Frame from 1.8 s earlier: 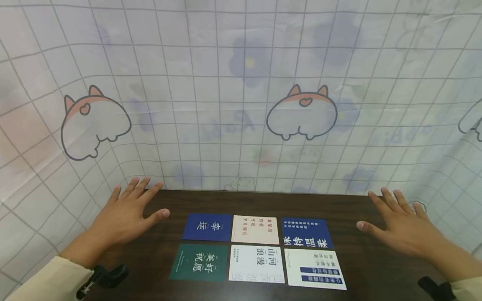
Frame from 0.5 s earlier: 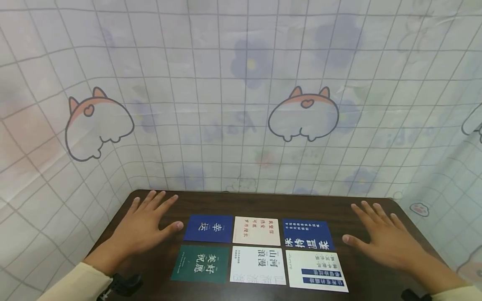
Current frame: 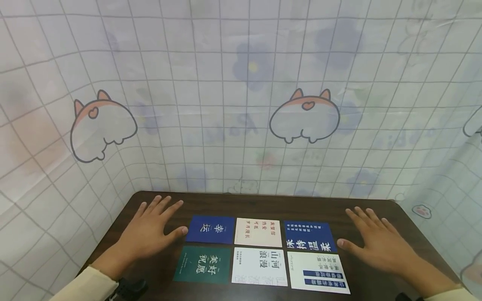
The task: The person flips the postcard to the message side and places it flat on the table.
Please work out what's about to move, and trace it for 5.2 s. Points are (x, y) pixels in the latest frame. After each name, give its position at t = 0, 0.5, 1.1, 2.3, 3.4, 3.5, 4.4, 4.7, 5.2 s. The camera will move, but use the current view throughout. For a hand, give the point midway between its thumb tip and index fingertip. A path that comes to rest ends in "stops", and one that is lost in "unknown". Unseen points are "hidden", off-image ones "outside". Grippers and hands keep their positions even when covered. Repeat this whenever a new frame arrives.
left hand: (186, 212) (190, 215) (193, 220) (205, 229) (212, 234) (213, 235) (220, 239) (222, 241) (225, 243)
right hand: (338, 221) (333, 225) (327, 228) (316, 234) unknown

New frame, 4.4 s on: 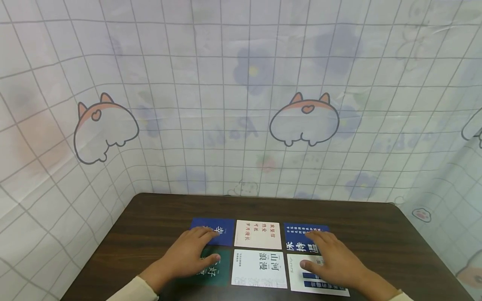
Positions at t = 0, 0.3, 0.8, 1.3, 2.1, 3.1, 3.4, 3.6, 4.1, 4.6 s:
left hand: (220, 241) (222, 242) (225, 245) (227, 246) (231, 249) (235, 254) stops
right hand: (299, 244) (298, 244) (293, 247) (290, 249) (284, 251) (280, 257) (278, 258) (278, 259) stops

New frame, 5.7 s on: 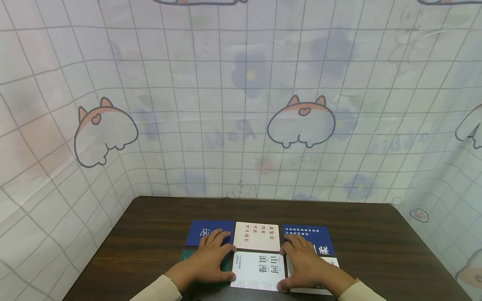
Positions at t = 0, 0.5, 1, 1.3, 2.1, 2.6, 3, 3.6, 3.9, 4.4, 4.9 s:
white postcard with large green characters: (258, 271) (258, 270) (259, 269) (259, 268) (259, 263) (259, 260) (259, 259) (259, 256) stops
left hand: (237, 259) (237, 258) (236, 254) (236, 252) (236, 245) (233, 247) stops
right hand: (277, 266) (276, 265) (278, 261) (279, 258) (281, 251) stops

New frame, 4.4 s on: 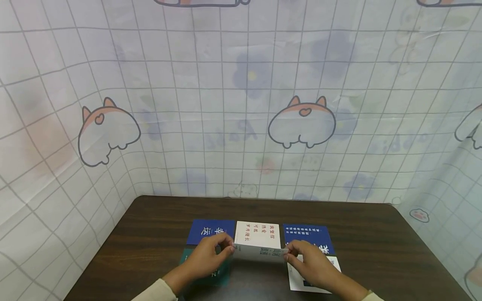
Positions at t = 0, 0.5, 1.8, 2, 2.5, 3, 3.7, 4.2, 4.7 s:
white postcard with large green characters: (259, 253) (259, 252) (257, 256) (257, 259) (258, 263) (257, 266) stops
left hand: (235, 244) (234, 247) (235, 250) (235, 254) (237, 259) (237, 262) stops
right hand: (282, 252) (281, 251) (278, 254) (278, 256) (278, 259) (278, 263) stops

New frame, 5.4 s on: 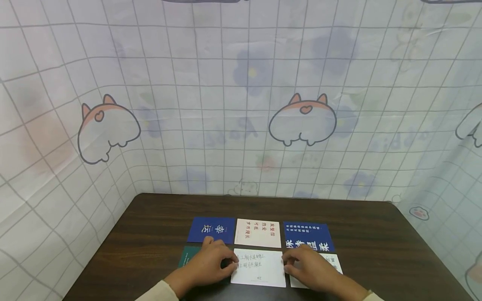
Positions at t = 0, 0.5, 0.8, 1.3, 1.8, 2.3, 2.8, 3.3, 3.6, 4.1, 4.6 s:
left hand: (238, 261) (242, 258) (247, 258) (254, 258) (261, 260) (268, 261) (275, 260) (279, 259) (282, 259) (285, 259) (288, 258)
right hand: (280, 261) (287, 258) (291, 259) (298, 260) (303, 261) (308, 262) (313, 263) (317, 262) (320, 262) (326, 262) (329, 265)

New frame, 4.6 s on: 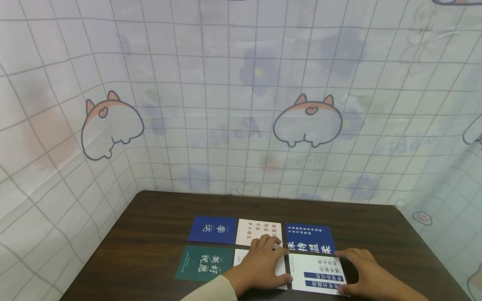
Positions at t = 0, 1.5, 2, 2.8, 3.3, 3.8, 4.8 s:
white postcard with two blue stripes: (319, 274) (319, 274) (318, 273) (320, 274) (320, 273) (320, 270) (318, 262)
right hand: (331, 268) (332, 269) (332, 270) (333, 269) (333, 262) (336, 257) (337, 257)

